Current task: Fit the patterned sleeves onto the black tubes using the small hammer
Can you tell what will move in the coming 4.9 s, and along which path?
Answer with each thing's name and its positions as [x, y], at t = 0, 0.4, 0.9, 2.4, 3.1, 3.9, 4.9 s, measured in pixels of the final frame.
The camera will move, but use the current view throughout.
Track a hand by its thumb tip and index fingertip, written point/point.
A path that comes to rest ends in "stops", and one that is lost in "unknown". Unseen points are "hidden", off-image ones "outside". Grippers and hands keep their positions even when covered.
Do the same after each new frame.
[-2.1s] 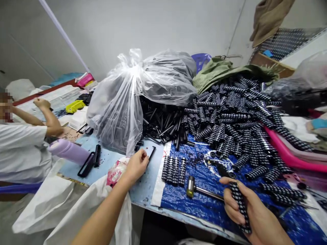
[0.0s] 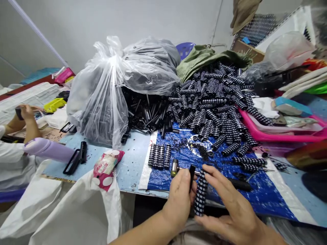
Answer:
small hammer: [221, 180] [221, 180] [219, 174] hidden [231, 180] stops
black and white patterned sleeve: [201, 193] [199, 190] [177, 178] hidden hidden hidden hidden
black tube: [191, 178] [194, 183] [183, 172] hidden hidden hidden hidden
black and white patterned sleeve: [168, 157] [168, 157] [168, 157] [168, 157] [200, 163] [205, 169] [204, 181]
black tube: hidden hidden hidden hidden [146, 112] [175, 156] [179, 162]
left hand: [188, 168]/[196, 178] [202, 179]/[201, 180] [186, 176]/[184, 176] [111, 232]/[115, 212] [150, 118]/[150, 121] [175, 159]/[175, 157] [174, 147]/[174, 152]
right hand: [199, 211]/[207, 177] [199, 204]/[206, 175] [216, 175]/[213, 170] [164, 174]/[168, 140] [203, 153]/[193, 139] [202, 151]/[190, 155] [202, 157]/[190, 165]

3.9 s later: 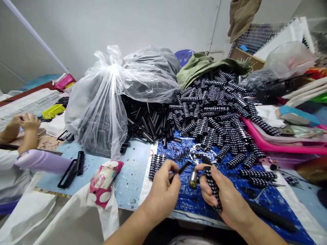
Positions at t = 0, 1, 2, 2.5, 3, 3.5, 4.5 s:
small hammer: [241, 201] [241, 201] [241, 201] [241, 201] [233, 196] [229, 193] hidden
black and white patterned sleeve: [213, 187] [214, 202] [207, 193] [206, 202] [186, 186] [190, 181] hidden
black tube: [180, 171] [184, 178] [194, 192] [199, 191] [192, 178] [192, 178] hidden
left hand: [179, 174]/[180, 171] [179, 161]/[178, 165] [217, 203]/[203, 204] [204, 185]/[208, 189] [197, 181]/[195, 180] [199, 189]/[189, 183] outside
right hand: [209, 166]/[196, 169] [210, 174]/[196, 181] [202, 229]/[214, 176] [201, 217]/[212, 184] [229, 198]/[228, 188] [234, 199]/[227, 191] [167, 196]/[169, 155]

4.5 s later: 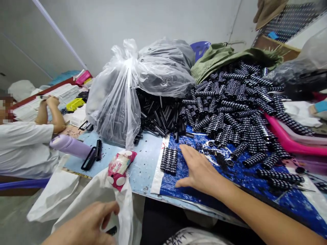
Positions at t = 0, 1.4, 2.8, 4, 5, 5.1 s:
small hammer: hidden [264, 194] [264, 194] [244, 192] [237, 181] [237, 180]
black and white patterned sleeve: [174, 161] [227, 180] [217, 192] [201, 175] [140, 204] [142, 204]
black tube: hidden [187, 147] [210, 188] [204, 172] [145, 199] [147, 198]
left hand: [117, 242]/[118, 220] [192, 141]/[186, 146] [223, 179]/[218, 181] [208, 180]/[199, 176] [144, 211]/[141, 208] [149, 208]/[148, 204]
right hand: [178, 184]/[181, 147] [225, 159]/[207, 163] [213, 203]/[225, 174] [246, 197]/[237, 183] [185, 180]/[185, 156] [183, 178]/[183, 156]

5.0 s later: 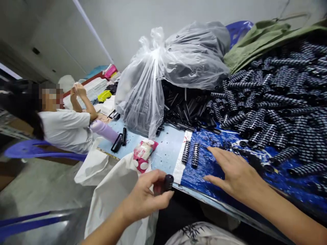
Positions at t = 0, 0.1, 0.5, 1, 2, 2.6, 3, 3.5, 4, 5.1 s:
small hammer: [275, 184] [274, 183] [271, 179] [269, 190] hidden [300, 188] stops
black and white patterned sleeve: [165, 185] [167, 185] [200, 176] [211, 176] hidden hidden hidden hidden hidden hidden
black tube: [169, 182] [170, 182] [205, 172] [216, 173] hidden hidden hidden hidden hidden hidden
black and white patterned sleeve: [195, 155] [195, 155] [195, 155] [195, 155] [203, 153] [241, 166] [256, 179] [248, 173] [239, 174] [237, 183]
black tube: hidden hidden hidden hidden hidden hidden [213, 156] [232, 161] [230, 165] [234, 178]
left hand: [168, 192]/[165, 189] [173, 191]/[172, 187] [206, 178]/[209, 172] [216, 177]/[220, 173] [180, 137]/[179, 134] [197, 131]/[200, 130] [209, 163]/[208, 167] [261, 171]/[245, 160] [253, 171]/[243, 170] [241, 167]/[241, 176]
right hand: [208, 173]/[210, 149] [206, 170]/[208, 149] [278, 189]/[275, 183] [276, 196]/[262, 184] [199, 168]/[204, 137] [248, 145]/[226, 151] [258, 156]/[236, 158] [266, 154]/[238, 153] [242, 199]/[261, 162] [236, 193]/[255, 164]

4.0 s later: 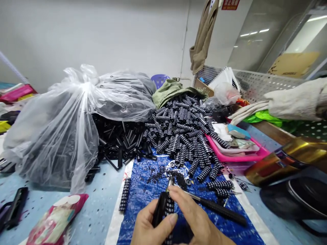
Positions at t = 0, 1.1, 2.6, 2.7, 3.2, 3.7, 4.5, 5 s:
small hammer: [205, 202] [205, 202] [195, 207] [197, 197] [202, 207] stops
black and white patterned sleeve: [169, 214] [169, 227] [158, 207] [157, 213] hidden hidden hidden hidden
black tube: [160, 209] [164, 225] [163, 203] [156, 210] hidden hidden hidden hidden
black and white patterned sleeve: [125, 195] [125, 195] [125, 195] [125, 195] [125, 195] [149, 204] [169, 218] [170, 237]
black tube: hidden hidden hidden hidden hidden [114, 168] [153, 214] [159, 210]
left hand: [173, 211]/[173, 206] [168, 207]/[173, 215] [166, 219]/[158, 210] [160, 229]/[154, 223] outside [113, 161]/[110, 166] [150, 216]/[145, 216] [151, 208]/[150, 205]
right hand: outside/[176, 198] [170, 242]/[171, 203] [196, 214]/[192, 203] [197, 208]/[194, 197] [126, 230]/[132, 177] [146, 237]/[152, 179] [164, 191]/[158, 198] [162, 212]/[163, 226]

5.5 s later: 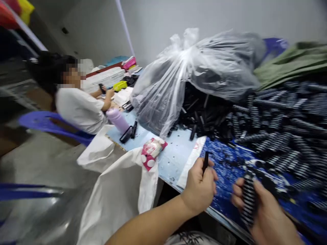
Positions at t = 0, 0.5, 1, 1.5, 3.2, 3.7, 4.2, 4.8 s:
small hammer: [294, 221] [294, 221] [294, 221] [290, 212] [313, 212] stops
black and white patterned sleeve: [248, 199] [238, 191] [252, 197] [207, 166] hidden hidden hidden hidden
black tube: [205, 164] [228, 179] [248, 186] [214, 164] hidden hidden hidden hidden
black and white patterned sleeve: hidden hidden hidden hidden outside outside [313, 213] [267, 192]
black tube: hidden hidden hidden hidden hidden [200, 128] [239, 167] [250, 185]
left hand: [215, 167]/[214, 166] [250, 189]/[239, 186] [256, 183]/[253, 189] [222, 169]/[220, 168] [198, 127]/[191, 131] [207, 129]/[201, 133] [255, 173]/[243, 177] [280, 202]/[264, 201]
right hand: [247, 181]/[236, 187] [229, 217]/[259, 171] [240, 207]/[287, 188] [286, 210]/[285, 201] outside outside [326, 183]/[277, 177] [262, 216]/[299, 191]

